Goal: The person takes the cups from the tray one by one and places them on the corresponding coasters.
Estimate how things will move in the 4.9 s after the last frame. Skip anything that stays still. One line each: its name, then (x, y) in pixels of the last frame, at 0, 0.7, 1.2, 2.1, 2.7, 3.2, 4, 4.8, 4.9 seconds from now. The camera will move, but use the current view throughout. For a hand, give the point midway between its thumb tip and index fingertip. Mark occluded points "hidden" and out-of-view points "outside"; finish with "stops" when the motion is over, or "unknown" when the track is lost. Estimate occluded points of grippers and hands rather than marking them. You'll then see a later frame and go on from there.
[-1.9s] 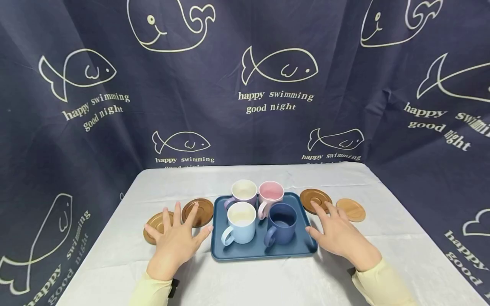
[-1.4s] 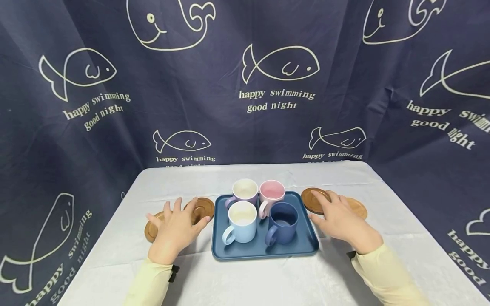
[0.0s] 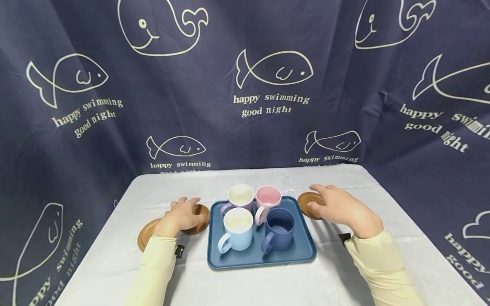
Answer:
dark brown round wooden coaster: (195, 219) (196, 218) (196, 218) (194, 211) (202, 196) (212, 183) (224, 174) (232, 178) (233, 179)
left hand: (205, 210) (206, 218) (207, 219) (204, 211) (211, 196) (221, 184) (231, 174) (241, 178) (242, 179)

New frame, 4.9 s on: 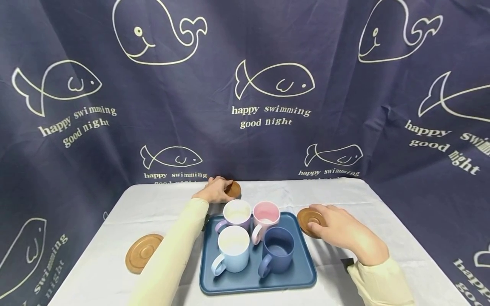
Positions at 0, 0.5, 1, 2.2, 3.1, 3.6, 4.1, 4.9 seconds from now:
left hand: (239, 191) (241, 195) (240, 195) (237, 193) (212, 183) (202, 192) (204, 202) (205, 212)
right hand: (314, 216) (314, 216) (313, 217) (314, 217) (311, 218) (312, 217) (317, 213) (314, 207)

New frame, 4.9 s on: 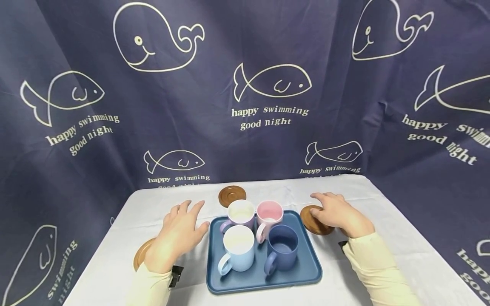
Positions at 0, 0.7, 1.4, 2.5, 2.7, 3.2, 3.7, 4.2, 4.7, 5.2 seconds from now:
brown round wooden coaster: (317, 220) (317, 220) (317, 220) (314, 218) (314, 218) (313, 218) (314, 218) (314, 214) (309, 202) (296, 191)
right hand: (316, 204) (315, 207) (314, 210) (316, 219) (315, 218) (314, 219) (314, 219) (315, 215) (311, 202) (298, 192)

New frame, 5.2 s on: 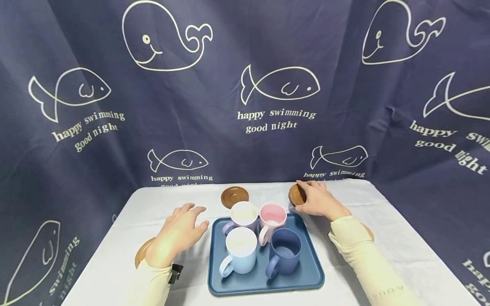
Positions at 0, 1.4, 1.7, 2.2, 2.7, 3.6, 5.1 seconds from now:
brown round wooden coaster: (300, 195) (280, 194) stops
right hand: (301, 195) (279, 194) (279, 194) (277, 197) (276, 198) (277, 196) (309, 204)

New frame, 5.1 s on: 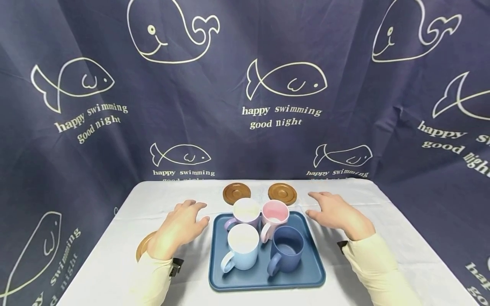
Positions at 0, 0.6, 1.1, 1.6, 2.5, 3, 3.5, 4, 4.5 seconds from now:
golden brown round wooden coaster: (155, 247) (155, 247) (155, 247) (155, 247) (158, 247) (159, 247) (160, 246) (161, 237) (169, 220)
left hand: (210, 212) (209, 210) (200, 206) (181, 219) (174, 241) (174, 242) (174, 243) (174, 233) (180, 217)
right hand: (312, 203) (318, 213) stops

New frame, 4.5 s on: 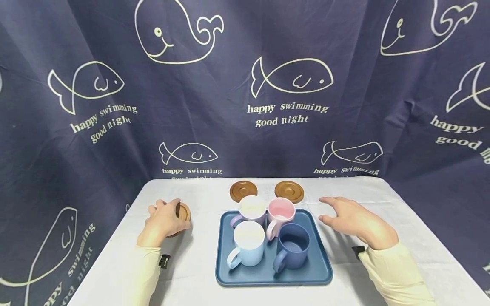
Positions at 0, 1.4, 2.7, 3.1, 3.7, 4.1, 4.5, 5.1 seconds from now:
golden brown round wooden coaster: (176, 217) (200, 193) (206, 192) stops
left hand: (187, 214) (211, 189) (216, 191) (216, 194) (217, 194) (217, 193) (217, 192) (213, 181)

